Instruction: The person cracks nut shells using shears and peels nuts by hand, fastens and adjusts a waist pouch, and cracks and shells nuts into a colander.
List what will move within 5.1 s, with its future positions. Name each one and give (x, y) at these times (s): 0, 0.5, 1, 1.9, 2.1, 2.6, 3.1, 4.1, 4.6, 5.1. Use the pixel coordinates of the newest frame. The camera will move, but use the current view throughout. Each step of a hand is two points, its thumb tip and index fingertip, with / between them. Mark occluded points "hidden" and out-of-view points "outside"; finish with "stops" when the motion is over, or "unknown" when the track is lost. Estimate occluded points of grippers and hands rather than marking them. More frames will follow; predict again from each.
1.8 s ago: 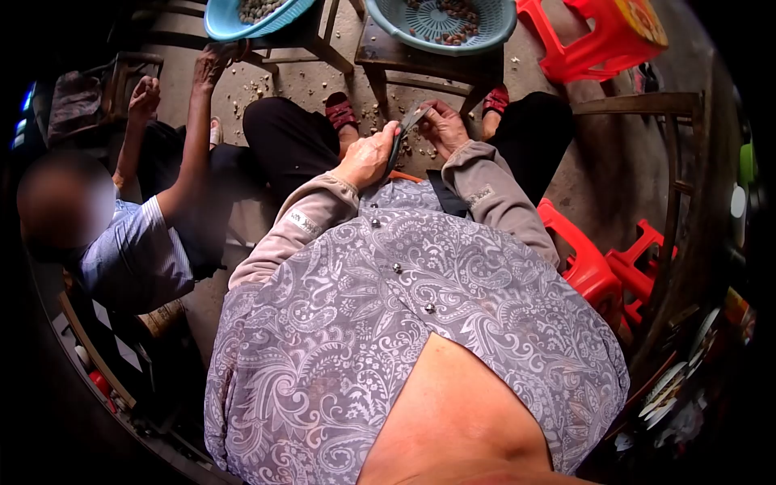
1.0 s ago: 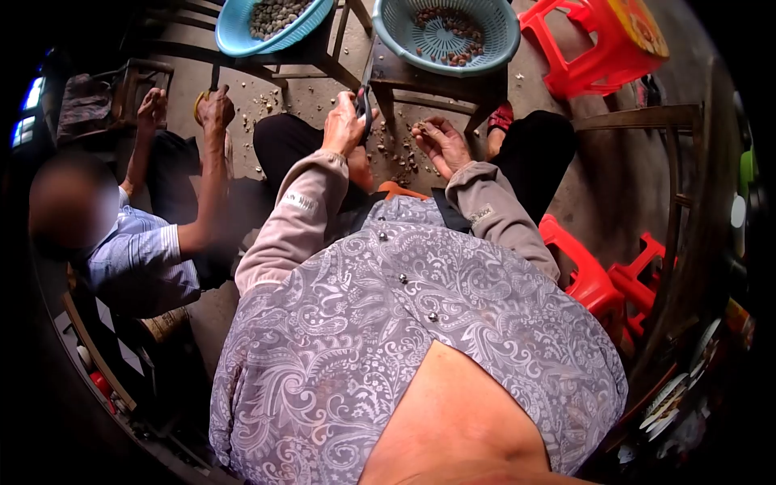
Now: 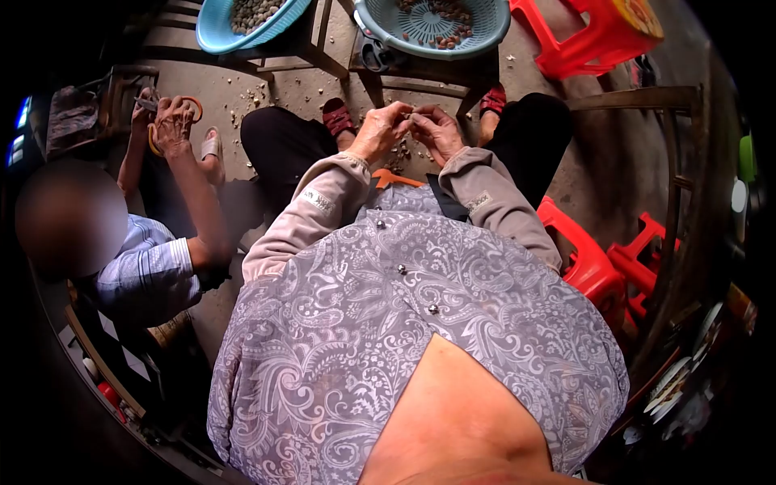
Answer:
small brown nut: hidden hidden hidden hidden hidden hidden hidden hidden outside (392, 130)
left hand: (411, 120)/(410, 109) (411, 132)/(407, 127) (399, 118)/(400, 113) (397, 116)/(404, 121) (391, 118)/(406, 124) (392, 114)/(411, 118) (373, 108)/(376, 120) outside outside (392, 123)/(386, 131)
right hand: (416, 116)/(416, 112) (412, 123)/(416, 126) (418, 117)/(418, 116) (416, 118)/(415, 116) (404, 127)/(408, 123) (426, 114)/(427, 112) (429, 116)/(431, 116) (408, 140)/(407, 134) (398, 136)/(396, 134) (396, 128)/(393, 125)

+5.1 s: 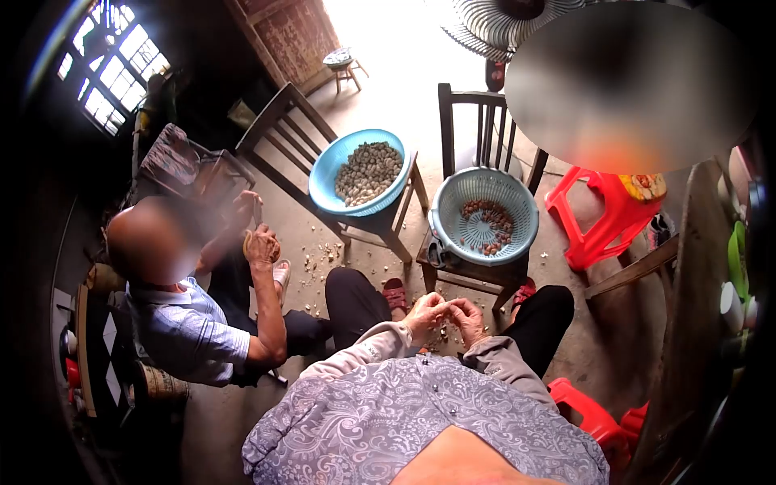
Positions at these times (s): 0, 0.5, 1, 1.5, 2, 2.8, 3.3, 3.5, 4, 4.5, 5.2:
dark-handled scissors: (436, 250) (436, 250) (440, 250) (438, 317) (447, 318) (444, 323) (443, 328) (444, 331) (444, 325) stops
small brown nut: (447, 307) (463, 307) (467, 300) (464, 302) (465, 303) stops
left hand: (449, 302)/(443, 307) (437, 260)/(435, 252) (449, 260)/(437, 239) (437, 332)/(432, 322) (436, 330)/(437, 311) (432, 331)/(435, 314) (436, 337)/(433, 331) (439, 343)/(437, 332) (438, 336)/(440, 315) (440, 341)/(442, 320) (437, 333)/(439, 313)
right hand: (451, 306)/(449, 303) (462, 306)/(465, 304) (472, 301)/(471, 297) (469, 301)/(468, 301) (465, 304)/(463, 304) (464, 310)/(463, 308) (461, 316)/(461, 312) (463, 311)/(462, 312) stops

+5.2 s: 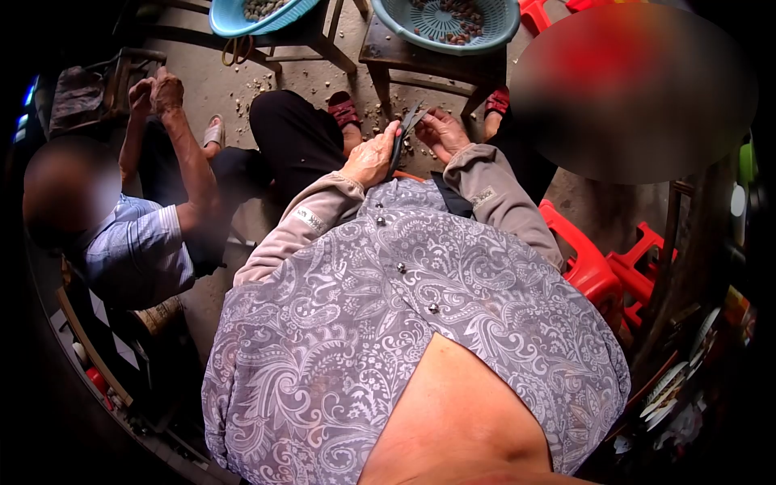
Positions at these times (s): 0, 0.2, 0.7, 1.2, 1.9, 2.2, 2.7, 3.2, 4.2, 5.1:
dark-handled scissors: (401, 135) (402, 134) (369, 121) (373, 35) stops
left hand: (395, 149)/(393, 122) (392, 150)/(395, 123) (379, 127)/(368, 109) (377, 48)/(361, 34) (417, 116)/(416, 110) (415, 119)/(415, 115) (412, 126)/(405, 124) (408, 118)/(413, 126) (410, 116)/(405, 117) (394, 106)/(417, 110)

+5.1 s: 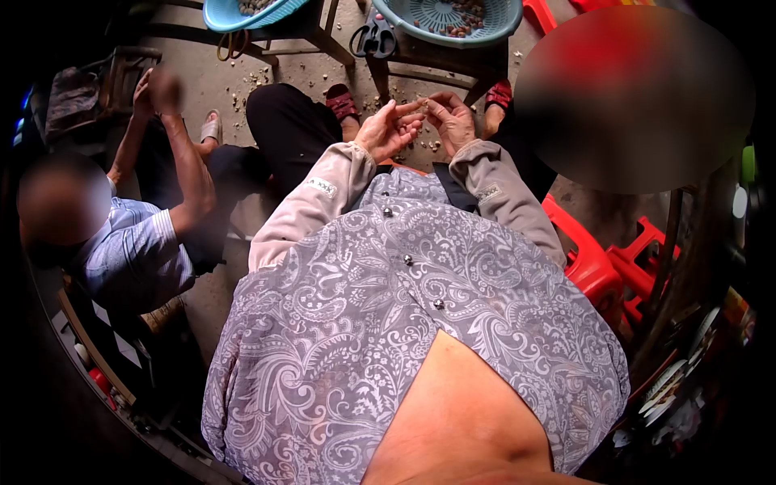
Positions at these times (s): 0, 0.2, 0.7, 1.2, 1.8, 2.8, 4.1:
left hand: (394, 101)/(418, 105) (404, 116)/(414, 110) (404, 10)/(408, 7) outside outside outside outside
right hand: (430, 104)/(431, 98) (435, 102)/(435, 97) (413, 123)/(421, 109) (413, 124)/(414, 126) (413, 119)/(413, 117) (409, 124)/(408, 125) (403, 123)/(402, 122)

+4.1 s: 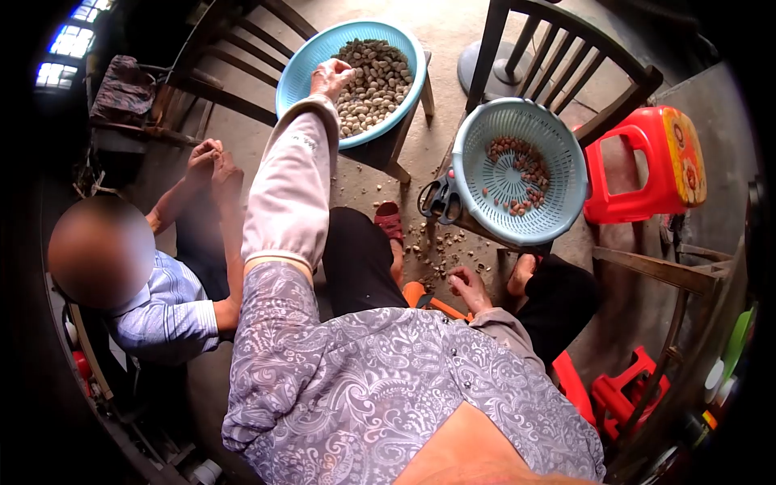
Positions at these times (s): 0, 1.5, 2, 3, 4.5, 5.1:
dark-handled scissors: (443, 194) (443, 194) (443, 194) (443, 194) (427, 295) (452, 289)
small brown nut: (352, 69) (463, 286) (426, 264) hidden hidden hidden
small brown nut: hidden hidden hidden (351, 90) (469, 275) (473, 276)
left hand: (354, 71)/(349, 69) (457, 290)/(458, 282) (423, 268)/(429, 255) (350, 93)/(350, 89) (438, 305)/(433, 286) (437, 299)/(444, 277)
right hand: (451, 278)/(450, 275) (472, 283)/(468, 277) (454, 292)/(458, 274) (452, 317)/(450, 309) (476, 277)/(477, 270) (472, 280)/(472, 272)

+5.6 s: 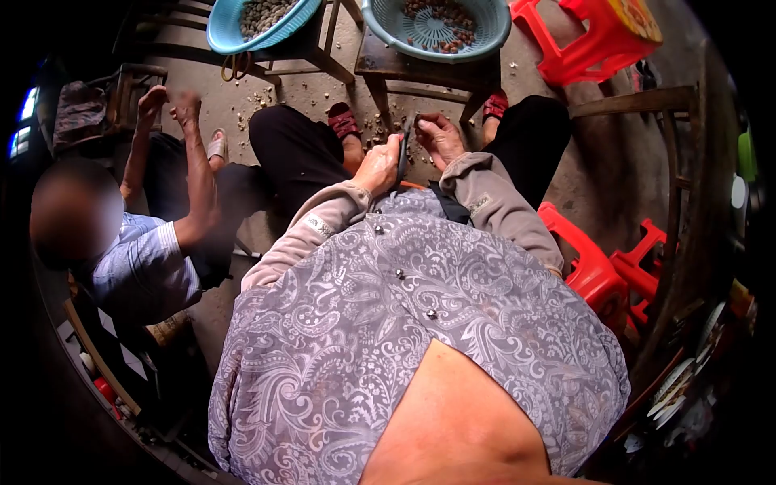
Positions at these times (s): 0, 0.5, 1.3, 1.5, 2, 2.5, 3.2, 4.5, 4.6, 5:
dark-handled scissors: (405, 141) (400, 145) (388, 146) (353, 102) (369, 50) (370, 61) stops
left hand: (402, 155)/(399, 143) (398, 161)/(394, 130) (399, 158)/(399, 145) (370, 115)/(349, 101) (383, 62)/(373, 54) (397, 121)/(412, 127) (412, 127)/(412, 133) (394, 98)/(397, 95) (401, 57)/(400, 50) (416, 124)/(414, 118)

